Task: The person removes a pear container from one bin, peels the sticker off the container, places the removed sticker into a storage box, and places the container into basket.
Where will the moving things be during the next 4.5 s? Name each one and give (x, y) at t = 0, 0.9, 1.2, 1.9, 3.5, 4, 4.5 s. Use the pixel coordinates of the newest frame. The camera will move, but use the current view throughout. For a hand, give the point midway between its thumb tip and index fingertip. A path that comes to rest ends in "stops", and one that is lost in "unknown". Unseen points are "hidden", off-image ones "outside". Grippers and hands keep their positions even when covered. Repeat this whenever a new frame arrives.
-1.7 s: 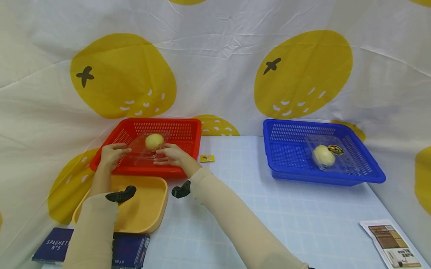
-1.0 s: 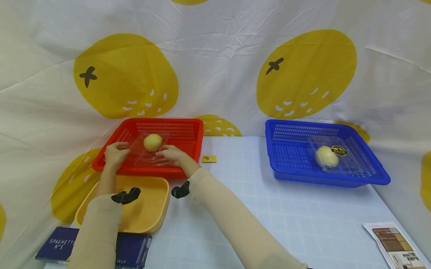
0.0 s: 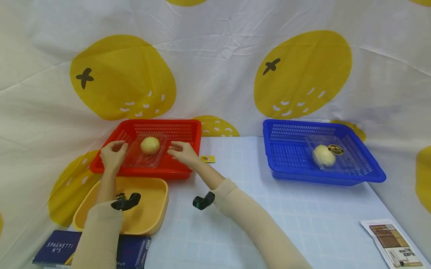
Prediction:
clear plastic container with pear: (329, 154) (329, 154) (329, 154) (329, 154) (329, 154) (321, 153) (313, 153)
black and gold oval sticker: (335, 150) (335, 150) (335, 150) (335, 150) (335, 150) (326, 149) (317, 148)
left hand: (121, 143) (146, 141) (166, 138) (212, 141) (284, 145) (295, 148) (299, 151)
right hand: (166, 147) (229, 148) (257, 146) (325, 144) unknown

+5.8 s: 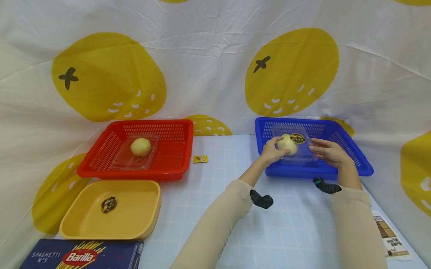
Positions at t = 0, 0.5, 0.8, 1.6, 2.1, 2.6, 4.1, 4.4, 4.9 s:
clear plastic container with pear: (293, 143) (293, 137) (289, 137) (266, 144) (253, 152) (239, 161) (222, 190) stops
black and gold oval sticker: (298, 138) (299, 131) (295, 129) (269, 136) (256, 146) (242, 155) (226, 184) stops
left hand: (288, 144) (284, 141) (277, 141) (248, 146) (234, 156) (221, 166) (209, 193) (210, 192) (221, 182)
right hand: (313, 143) (316, 136) (313, 133) (287, 142) (273, 153) (259, 163) (240, 192) stops

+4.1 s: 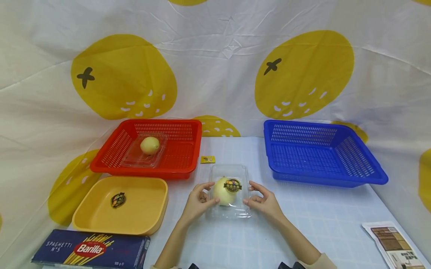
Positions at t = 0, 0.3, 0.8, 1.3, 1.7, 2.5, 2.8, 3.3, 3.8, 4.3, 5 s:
left hand: (215, 194) (217, 192) (228, 183) stops

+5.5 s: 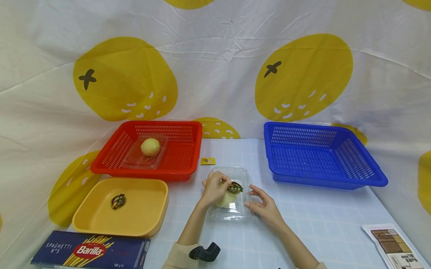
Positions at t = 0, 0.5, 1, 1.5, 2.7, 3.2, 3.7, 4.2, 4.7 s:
black and gold oval sticker: (234, 188) (234, 188) (234, 188) (233, 187) (231, 186) (230, 182) (229, 183) (210, 179) (173, 185)
left hand: (230, 185) (229, 185) (228, 184) (227, 184) (226, 183) (225, 180) (223, 181) (203, 178) (165, 184)

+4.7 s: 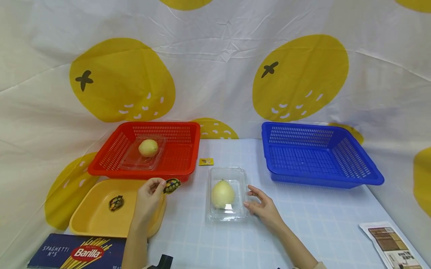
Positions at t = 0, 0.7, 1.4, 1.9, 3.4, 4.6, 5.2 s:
black and gold oval sticker: (171, 185) (150, 201) (151, 202) (156, 203) stops
left hand: (163, 184) (142, 199) (144, 202) (150, 206) (151, 203) (157, 190) (189, 189)

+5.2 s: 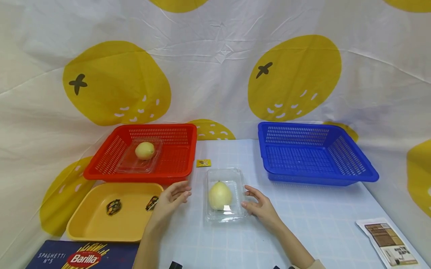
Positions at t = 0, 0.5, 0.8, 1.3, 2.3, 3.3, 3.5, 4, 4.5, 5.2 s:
clear plastic container with pear: (224, 196) (224, 196) (224, 196) (224, 196) (225, 193) (213, 161) (207, 155) (192, 145) (183, 143) (173, 142)
left hand: (186, 191) (199, 195) (204, 197) (208, 198) (208, 197) (194, 166) (188, 160) (173, 148) (161, 147) (151, 149)
right hand: (243, 197) (243, 197) (243, 197) (243, 197) (244, 195) (232, 161) (225, 156) (208, 145) (196, 142) (186, 142)

